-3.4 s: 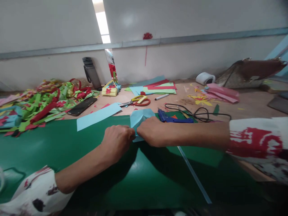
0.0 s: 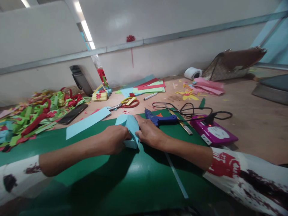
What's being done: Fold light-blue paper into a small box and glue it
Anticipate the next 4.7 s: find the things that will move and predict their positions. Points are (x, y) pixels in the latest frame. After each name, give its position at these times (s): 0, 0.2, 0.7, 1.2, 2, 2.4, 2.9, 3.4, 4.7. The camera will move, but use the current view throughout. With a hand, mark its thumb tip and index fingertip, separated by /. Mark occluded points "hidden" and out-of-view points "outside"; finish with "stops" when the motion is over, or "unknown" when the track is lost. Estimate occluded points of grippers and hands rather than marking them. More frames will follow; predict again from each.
light-blue folded paper box: (129, 129) (129, 130) (125, 124) (122, 124) stops
left hand: (119, 145)/(123, 149) (114, 143)/(119, 147) (129, 147)/(126, 147) (129, 143)/(129, 141) (115, 126)/(117, 132) (115, 124)/(117, 130) (109, 121)/(117, 122) (116, 128)/(117, 124) (117, 129)/(120, 127)
right hand: (139, 133)/(131, 124) (139, 133)/(131, 123) (137, 126)/(131, 110) (134, 129)/(140, 133) (133, 119)/(133, 117) (130, 131)/(131, 114) (133, 123)/(137, 127) (133, 125)/(136, 128) (131, 127)/(131, 126)

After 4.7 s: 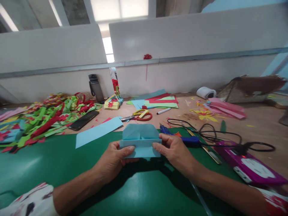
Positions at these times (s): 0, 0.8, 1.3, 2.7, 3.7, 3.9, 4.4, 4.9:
light-blue folded paper box: (141, 142) (142, 140) (141, 144) (142, 148) (141, 149) (143, 149) (146, 150) (145, 147)
left hand: (138, 147)/(139, 143) (135, 141)/(137, 143) (135, 144)/(135, 145) (139, 142)/(139, 145) (138, 142)/(136, 147) (139, 142)/(137, 148) (142, 149)/(140, 148) (141, 146)/(141, 144)
right hand: (152, 146)/(151, 145) (150, 149)/(150, 148) (153, 150)/(155, 151) (153, 144)/(158, 142) (154, 146)/(161, 145) (152, 148)/(154, 143) (153, 147)/(156, 148) (152, 145)/(153, 147)

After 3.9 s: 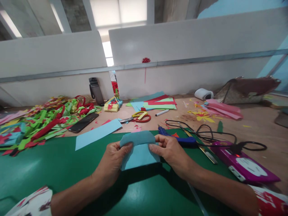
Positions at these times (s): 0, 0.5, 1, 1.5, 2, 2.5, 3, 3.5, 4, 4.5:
light-blue folded paper box: (140, 150) (143, 150) (142, 148) (145, 152) (145, 158) (144, 160) (140, 163) (137, 165) (144, 167) (142, 162)
left hand: (136, 143)/(135, 149) (139, 150)/(137, 149) (138, 147)/(138, 145) (143, 150)/(143, 148) (140, 154)/(141, 154) (135, 156)/(135, 155) (134, 149)/(135, 151) (137, 155)/(135, 161) (143, 157)/(142, 162) (142, 152)/(138, 157)
right hand: (148, 149)/(151, 144) (149, 147)/(152, 149) (149, 146)/(149, 148) (145, 154)/(145, 149) (150, 154)/(151, 155) (157, 153)/(150, 156) (155, 158)/(145, 162) (152, 164)/(141, 164) (149, 157)/(147, 162) (154, 154)/(155, 157)

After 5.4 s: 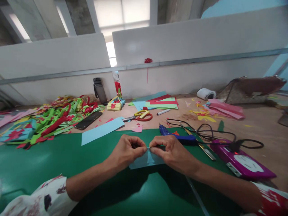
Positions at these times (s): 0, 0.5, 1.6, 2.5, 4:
light-blue folded paper box: (148, 158) (147, 155) (148, 157) (145, 153) (150, 152)
left hand: (148, 150)/(146, 153) (139, 148)/(136, 150) (144, 149)/(143, 151) (142, 144)/(139, 148) (138, 146)/(137, 147)
right hand: (152, 149)/(152, 155) (155, 145)/(157, 153) (155, 147)/(155, 154) (157, 144)/(158, 151) (158, 140)/(160, 147)

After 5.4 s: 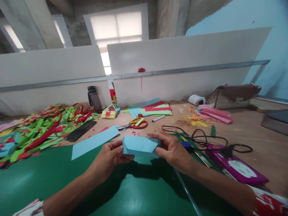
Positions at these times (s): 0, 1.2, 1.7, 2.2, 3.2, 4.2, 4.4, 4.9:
light-blue folded paper box: (141, 146) (147, 152) (148, 157) (149, 161) (137, 148) (135, 156) (135, 157) (138, 152)
left hand: (129, 146)/(131, 142) (134, 159)/(129, 145) (132, 155)/(133, 142) unknown
right hand: (154, 149)/(145, 137) (150, 144)/(147, 143) (152, 139)/(146, 140) (152, 140)/(145, 140) (154, 144)/(148, 140) (152, 173)/(141, 154) (152, 178)/(139, 154) (149, 169)/(141, 149)

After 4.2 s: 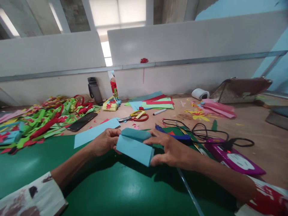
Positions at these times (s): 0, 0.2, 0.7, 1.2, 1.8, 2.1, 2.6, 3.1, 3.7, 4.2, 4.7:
left hand: (126, 138)/(124, 140) (126, 137)/(125, 139) (127, 126)/(134, 129) (137, 133)/(133, 126) (134, 136)/(134, 132) (134, 136)/(135, 132) (134, 136)/(134, 133) (135, 136)/(134, 134) (134, 137)/(134, 136) (134, 138)/(134, 138) (122, 128)/(128, 133)
right hand: (151, 163)/(141, 144) (151, 167)/(139, 145) (148, 159)/(141, 140) (145, 159)/(138, 143) (149, 159)/(143, 158) (149, 157)/(150, 160) (149, 156)/(150, 158) (150, 157)/(152, 160) (153, 155)/(153, 159) (152, 154)/(151, 157) (158, 148)/(158, 157)

